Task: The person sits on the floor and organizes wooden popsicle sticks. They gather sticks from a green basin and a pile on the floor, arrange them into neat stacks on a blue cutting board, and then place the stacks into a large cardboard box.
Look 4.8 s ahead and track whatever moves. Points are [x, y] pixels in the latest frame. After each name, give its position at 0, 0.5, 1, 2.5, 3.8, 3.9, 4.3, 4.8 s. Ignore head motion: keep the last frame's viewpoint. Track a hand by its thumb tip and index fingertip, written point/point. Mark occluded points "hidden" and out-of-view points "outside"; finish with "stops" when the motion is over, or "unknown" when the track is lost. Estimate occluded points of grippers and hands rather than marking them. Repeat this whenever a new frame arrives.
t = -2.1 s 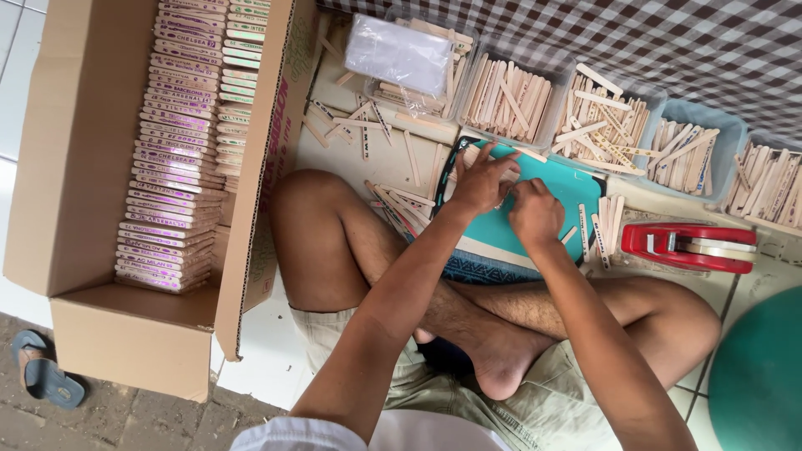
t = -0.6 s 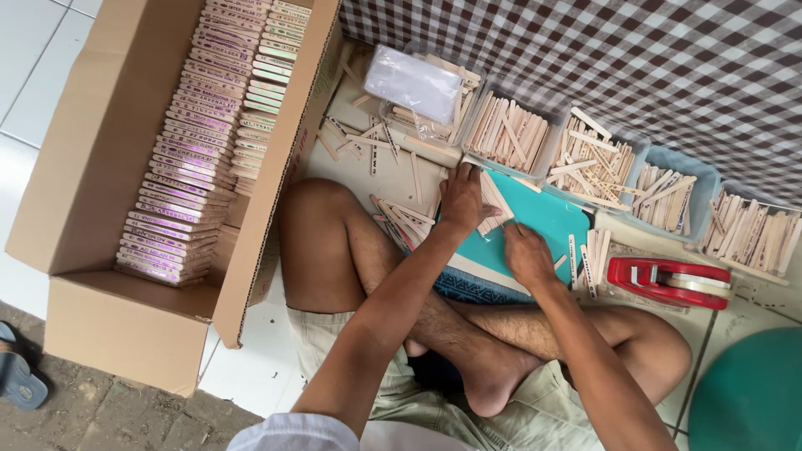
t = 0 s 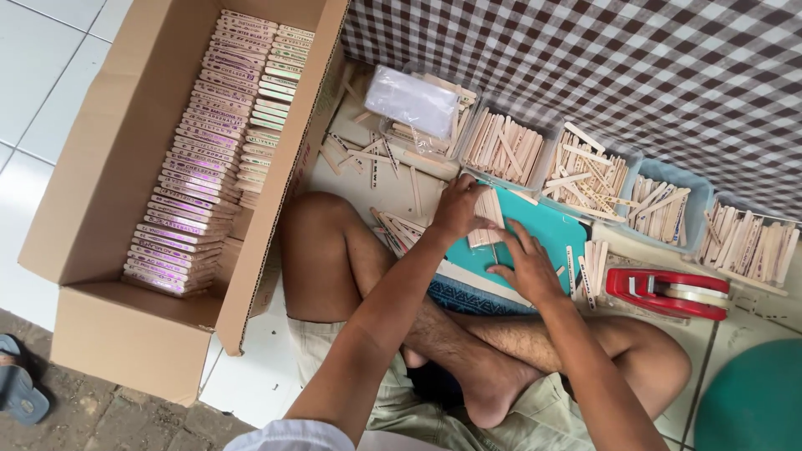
plastic-wrapped pack of popsicle sticks: [485, 218] [485, 218] [486, 221] [503, 214] stops
left hand: [496, 228]/[487, 188] [495, 226]/[484, 192] [495, 227]/[483, 193] [507, 214]/[491, 196] [494, 222]/[494, 196] [496, 223]/[496, 204] [503, 218]/[502, 197] [511, 221]/[510, 217]
right hand: [490, 267]/[499, 229] [487, 271]/[497, 227] [480, 249]/[492, 230] [551, 212]/[516, 233] [561, 229]/[533, 249] [531, 229]/[522, 238] [510, 218]/[516, 218] [530, 203]/[519, 219]

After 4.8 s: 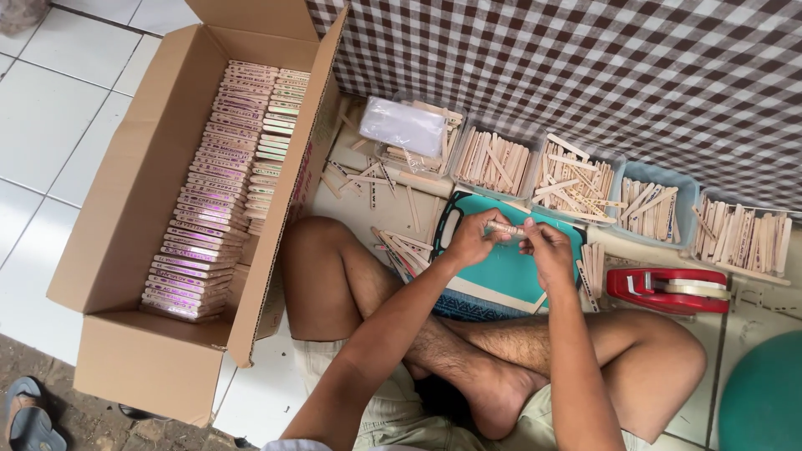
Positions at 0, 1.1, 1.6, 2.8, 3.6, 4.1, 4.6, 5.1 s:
plastic-wrapped pack of popsicle sticks: [505, 232] [500, 248] [491, 256] [511, 231] [510, 224] [512, 224] stops
left hand: [514, 235]/[512, 231] [497, 216]/[499, 227] [497, 214]/[501, 226] [501, 211]/[496, 196] [497, 207]/[503, 202] [501, 213]/[501, 208] [500, 219]/[508, 215] [496, 215]/[506, 216]
right hand: [530, 217]/[522, 233] [515, 229]/[518, 226] [510, 227]/[511, 242] [532, 222]/[546, 207] [532, 219]/[535, 216] [536, 222]/[539, 220] [534, 226]/[529, 218] [538, 224]/[529, 222]

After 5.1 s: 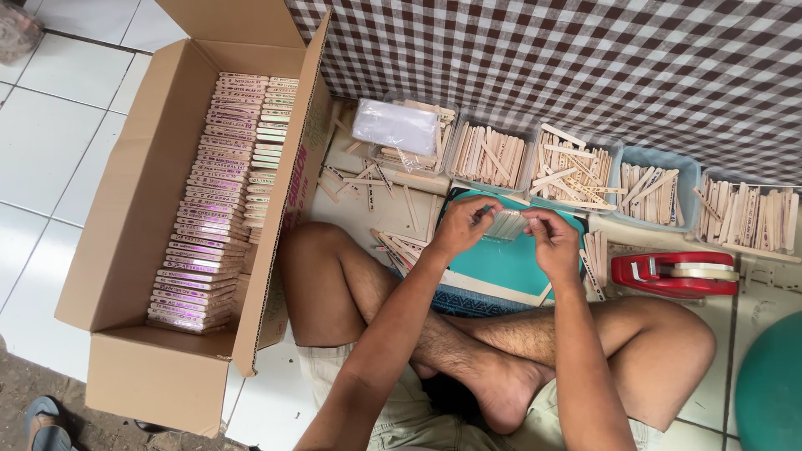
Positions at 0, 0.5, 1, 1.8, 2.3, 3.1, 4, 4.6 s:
left hand: [492, 210]/[501, 210] [492, 212]/[503, 212] [504, 217]/[506, 210] [506, 219]/[510, 214] [507, 218]/[512, 215] [507, 218]/[511, 215] [505, 222]/[509, 219] [507, 226]/[513, 223]
right hand: [534, 216]/[526, 214] [519, 216]/[525, 215] [514, 219]/[523, 218] [639, 252]/[657, 266] [664, 261]/[664, 264] [635, 266]/[619, 268] [513, 229]/[512, 229] [513, 220]/[513, 233]

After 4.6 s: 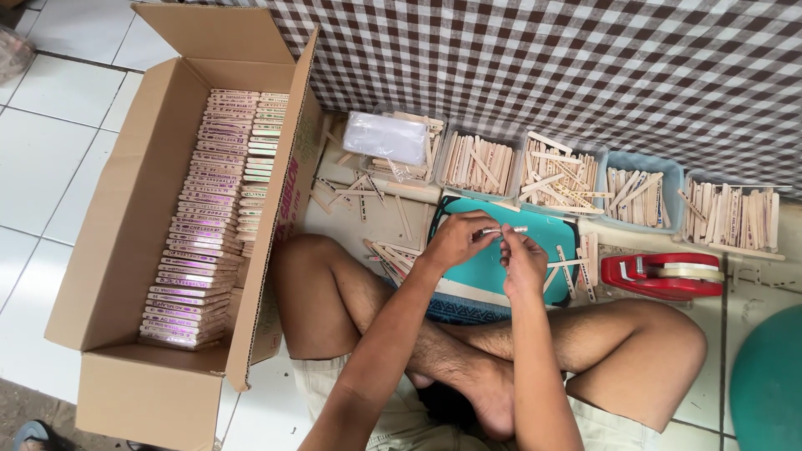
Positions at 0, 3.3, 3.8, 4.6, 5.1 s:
plastic-wrapped pack of popsicle sticks: [504, 232] [184, 313] [168, 325] [189, 246] [189, 246]
right hand: [504, 227]/[504, 239] [193, 330]/[188, 310] [188, 332]/[156, 341] [161, 301]/[133, 284] [773, 284]/[784, 275]

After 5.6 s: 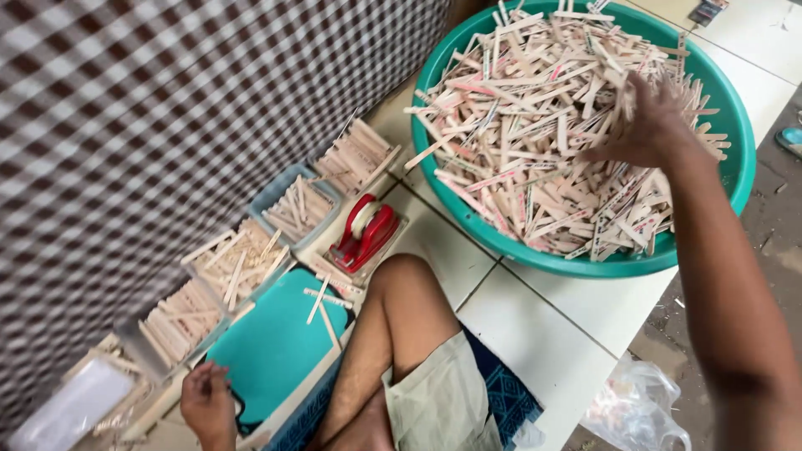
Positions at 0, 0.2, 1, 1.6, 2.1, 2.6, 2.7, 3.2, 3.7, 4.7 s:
large handful of loose popsicle sticks: [620, 119] [565, 125] [570, 107] [594, 75] [390, 191] outside outside outside outside outside
left hand: [215, 368]/[210, 363] [174, 399]/[172, 396] [120, 397]/[116, 392] [126, 389]/[122, 382] [122, 389]/[120, 381] outside outside outside outside outside
right hand: [581, 158]/[630, 71] [538, 172]/[566, 93] [547, 168]/[578, 108] [559, 122]/[605, 76] [368, 268]/[398, 180] outside outside outside outside [8, 385]/[26, 362]

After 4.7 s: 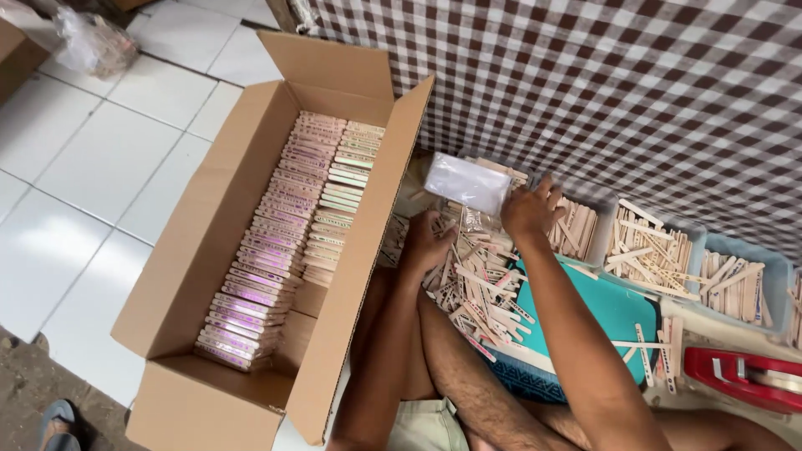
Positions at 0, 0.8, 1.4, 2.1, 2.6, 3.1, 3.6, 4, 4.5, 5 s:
small bundle of popsicle sticks: hidden hidden hidden hidden [484, 265] [532, 293] [518, 275] [524, 302] [564, 307] [548, 306]
left hand: [457, 229]/[438, 215] [454, 311]/[446, 309] [457, 283]/[455, 279] [467, 264]/[443, 221] [402, 245]/[400, 240] [445, 220]/[432, 204] [550, 290]/[526, 254] [551, 282]/[534, 289] [588, 337]/[578, 282] [580, 306]/[578, 312]
right hand: [509, 202]/[519, 200] [519, 278]/[521, 288] [527, 234]/[530, 233] [466, 297]/[476, 273] [481, 286]/[491, 265] [527, 312]/[518, 279] [516, 314]/[508, 300] [511, 315]/[514, 288] [544, 288]/[548, 277] [528, 299]/[538, 296]

